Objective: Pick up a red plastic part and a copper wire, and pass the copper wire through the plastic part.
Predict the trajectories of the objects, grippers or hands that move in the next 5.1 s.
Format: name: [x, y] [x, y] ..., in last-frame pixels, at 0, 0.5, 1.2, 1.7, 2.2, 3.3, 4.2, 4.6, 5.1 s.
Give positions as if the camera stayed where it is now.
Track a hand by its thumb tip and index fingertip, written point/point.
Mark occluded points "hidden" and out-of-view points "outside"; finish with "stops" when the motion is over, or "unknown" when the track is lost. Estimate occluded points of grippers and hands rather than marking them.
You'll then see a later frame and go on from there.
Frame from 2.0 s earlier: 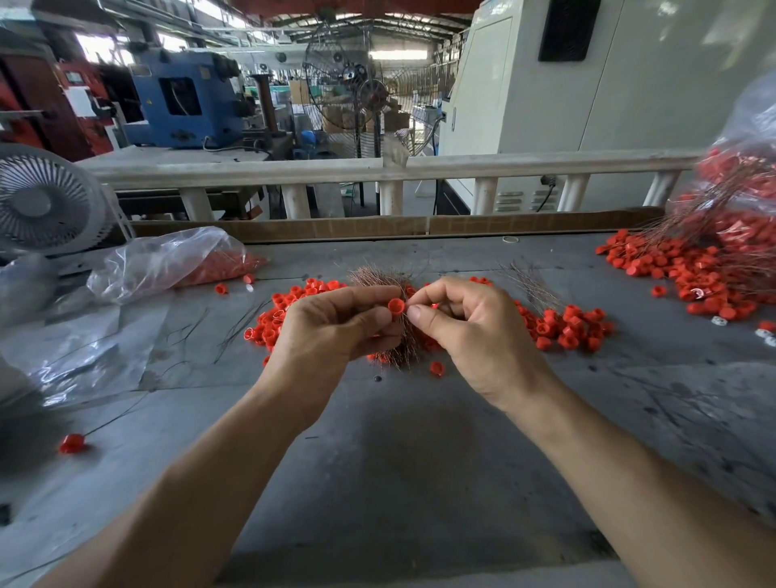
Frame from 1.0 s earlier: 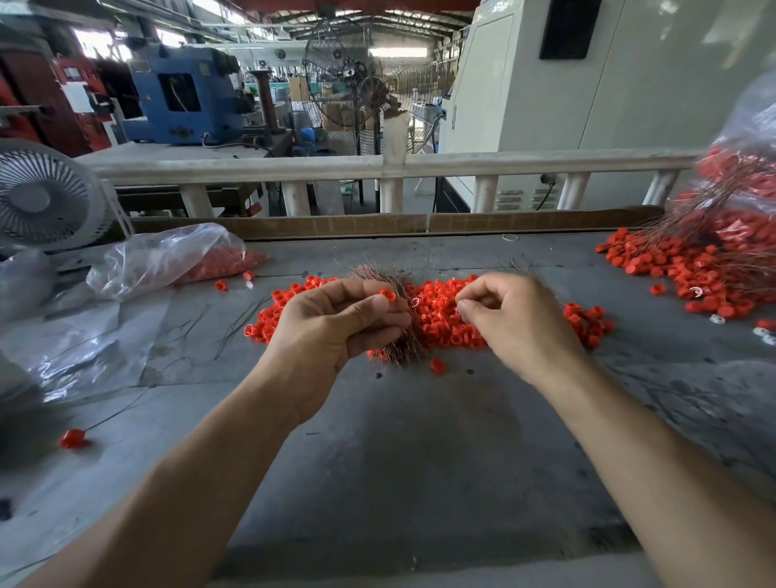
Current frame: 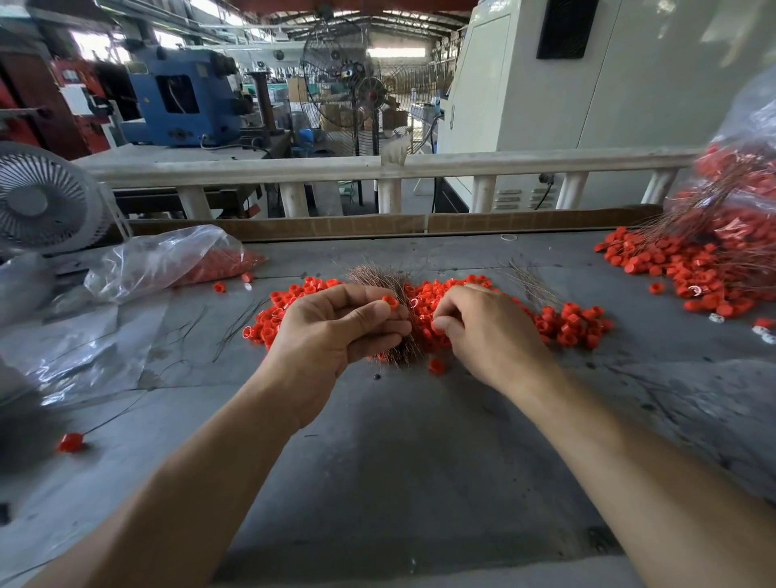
small red plastic insert: hidden hidden [434, 297] [419, 296] [409, 307] [403, 306] hidden hidden hidden
left hand: [387, 309]/[391, 301] [387, 310]/[392, 302] [388, 311]/[394, 303] [390, 312]/[395, 303] [391, 309]/[396, 301] [397, 316]/[400, 305] [391, 314]/[401, 311] [389, 309]/[400, 312] [388, 305]/[407, 319]
right hand: [436, 314]/[439, 320] [446, 309]/[434, 311] [439, 306]/[427, 295] [429, 298]/[417, 292] [415, 311]/[409, 304] [409, 314]/[403, 309] [404, 310]/[404, 305] [404, 307]/[405, 304] [412, 299]/[414, 306]

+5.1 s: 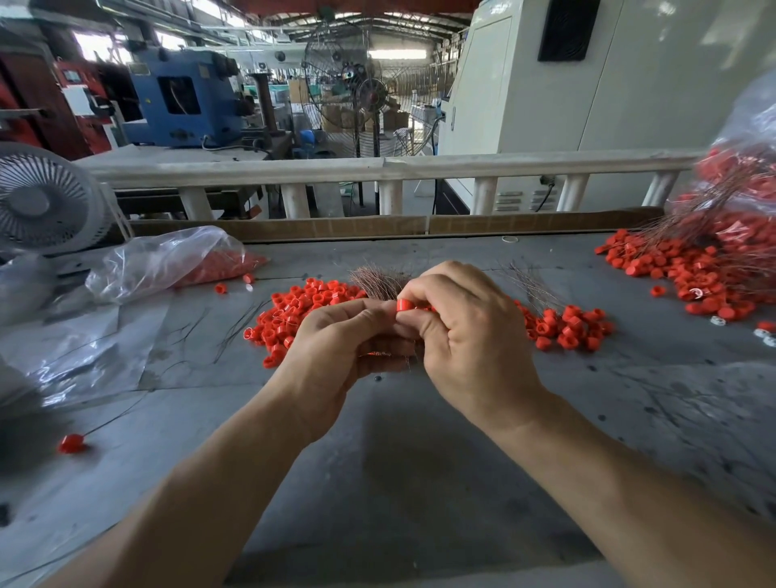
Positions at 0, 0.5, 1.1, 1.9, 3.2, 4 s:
red plastic cap: [405, 304] [388, 309] [397, 308] [400, 324] hidden hidden
thin copper wire: hidden [375, 304] [386, 307] [376, 309] [534, 294] hidden
left hand: [390, 308]/[408, 321] [375, 296]/[401, 300] [380, 305]/[373, 302] [351, 294]/[352, 295] [348, 319]/[363, 312] [351, 332]/[361, 325]
right hand: [414, 301]/[416, 309] [385, 314]/[388, 294] [390, 315]/[389, 299] [402, 328]/[390, 320] [552, 317]/[554, 315] [455, 320]/[456, 321]

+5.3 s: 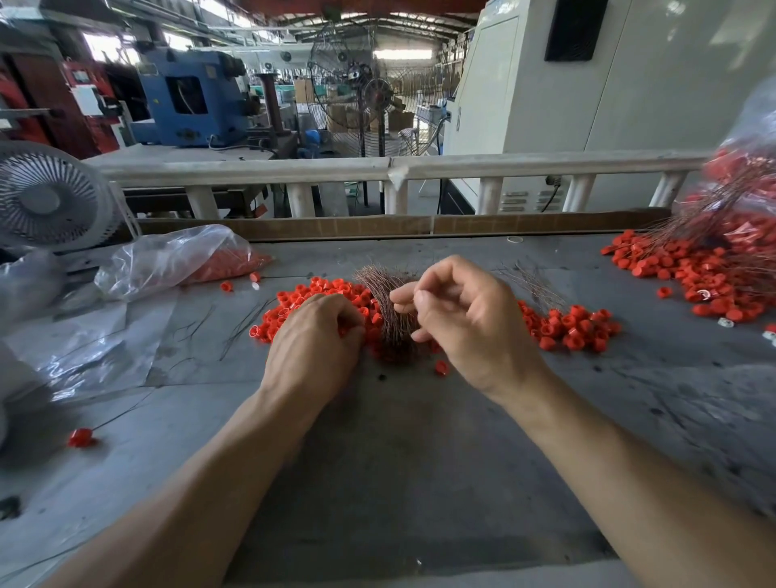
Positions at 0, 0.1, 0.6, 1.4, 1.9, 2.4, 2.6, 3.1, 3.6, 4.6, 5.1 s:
thin copper wire: [411, 303] [427, 298] [477, 303] [413, 302] [408, 303] [407, 311] [408, 310] [406, 302] [406, 308] [413, 306] [405, 307]
left hand: [356, 326]/[359, 323] [353, 323]/[357, 320] [382, 315]/[384, 298] [393, 318]/[396, 294] [390, 317]/[403, 293] [387, 317]/[410, 294] [386, 314]/[413, 293] [381, 313]/[402, 294] [388, 316]/[409, 292] [384, 306]/[399, 295] [383, 305]/[394, 298]
right hand: [418, 298]/[420, 300] [438, 279]/[436, 283] [480, 258]/[475, 255] [420, 302]/[415, 303] [417, 307]/[405, 309] [407, 316]/[402, 319] [407, 315]/[412, 318] [417, 304]/[413, 309] [411, 310]/[406, 316] [419, 308]/[405, 304] [411, 320]/[400, 314]

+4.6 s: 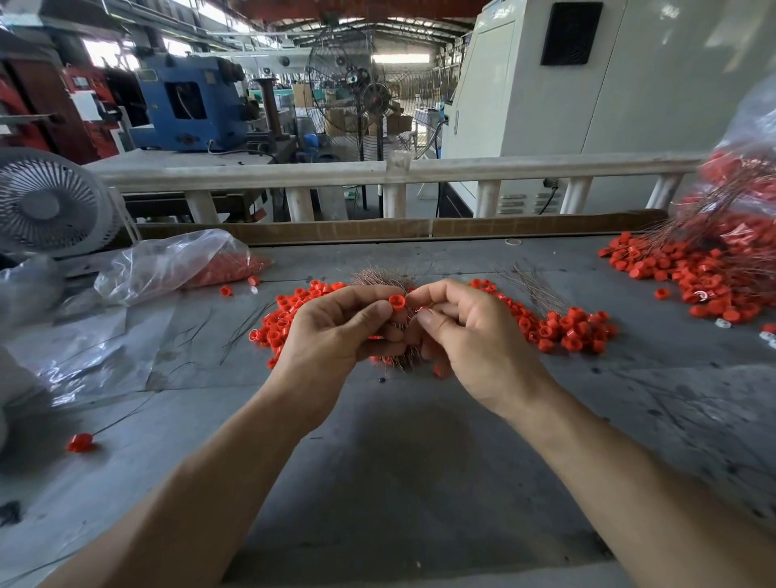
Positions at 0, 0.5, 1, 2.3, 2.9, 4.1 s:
small red plastic insert: hidden hidden hidden [416, 312] [420, 297] [411, 309]
left hand: [385, 309]/[400, 299] [384, 308]/[395, 302] [386, 309]/[394, 305] [384, 306]/[392, 299] [395, 310]/[400, 302] [403, 316]/[408, 306]
right hand: [420, 312]/[406, 307] [412, 323]/[401, 317] [465, 334]/[475, 336] [423, 319]/[418, 314] [426, 303]/[423, 297] [419, 318]/[415, 310]

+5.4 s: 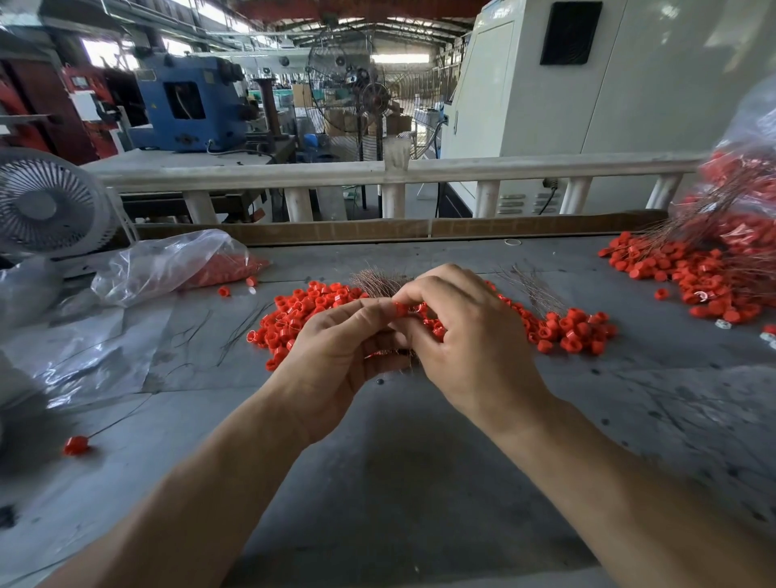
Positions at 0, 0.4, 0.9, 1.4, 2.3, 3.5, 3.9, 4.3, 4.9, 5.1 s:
red plastic cap: [400, 309] [400, 308] [403, 309] [408, 307] [400, 304] [403, 331] [442, 311] [477, 294] [553, 318] [553, 319]
thin copper wire: hidden hidden hidden hidden [387, 302] [375, 312] [368, 320] [455, 278] [538, 294] [538, 295]
left hand: [388, 309]/[404, 313] [387, 310]/[407, 316] [392, 312]/[411, 320] [394, 311]/[412, 321] [385, 306]/[394, 305] [342, 294]/[342, 294] [335, 293]/[333, 293] [339, 307]/[344, 300] [341, 320]/[351, 317] [336, 322]/[347, 321]
right hand: [399, 315]/[403, 304] [398, 317]/[404, 306] [399, 315]/[405, 306] [408, 306]/[413, 310] [402, 312]/[397, 290] [403, 336]/[397, 329] [394, 346]/[391, 346] [472, 296]/[473, 294] [557, 321]/[560, 315] [555, 324]/[559, 313]

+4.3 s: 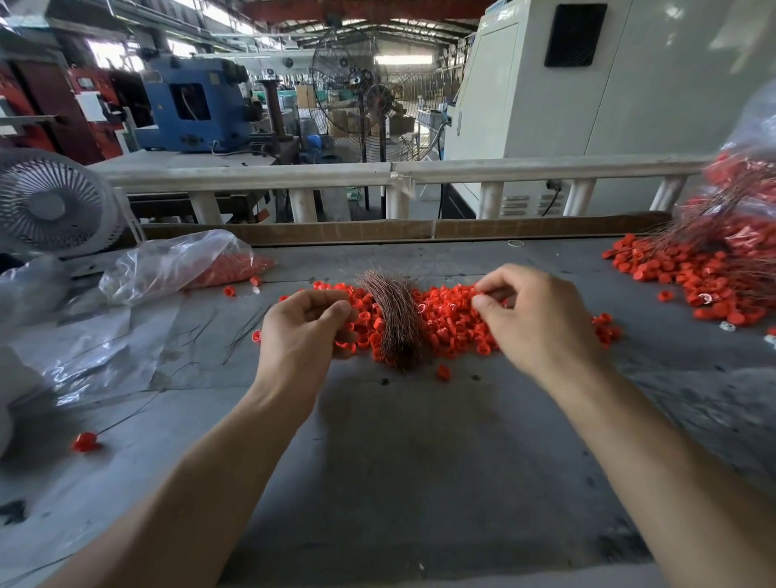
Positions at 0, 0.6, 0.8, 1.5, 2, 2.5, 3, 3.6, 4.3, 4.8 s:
red plastic cap: [480, 295] [556, 319] [556, 320] hidden hidden hidden hidden hidden hidden hidden
thin copper wire: [458, 279] [541, 295] [541, 296] hidden hidden hidden hidden hidden hidden hidden
red plastic cap: hidden hidden hidden hidden hidden hidden [388, 300] [393, 288] [376, 279] [397, 296]
thin copper wire: hidden hidden hidden hidden hidden [412, 305] [446, 293] [383, 294] [433, 271] [409, 303]
left hand: [343, 307]/[348, 300] [345, 320]/[354, 317] [340, 322]/[351, 321] [353, 346]/[341, 343] [355, 343]/[340, 343] [357, 331]/[360, 320] [388, 314]/[394, 293] [391, 303]/[395, 287] [371, 291]/[377, 276] [396, 316]/[409, 286]
right hand: [475, 297]/[477, 295] [560, 322]/[563, 316] [558, 325]/[562, 314] [408, 343]/[405, 326] [400, 336]/[402, 338] [417, 297]/[418, 299] [453, 273]/[435, 268] [405, 312]/[418, 298] [446, 265]/[440, 273] [412, 304]/[410, 315]

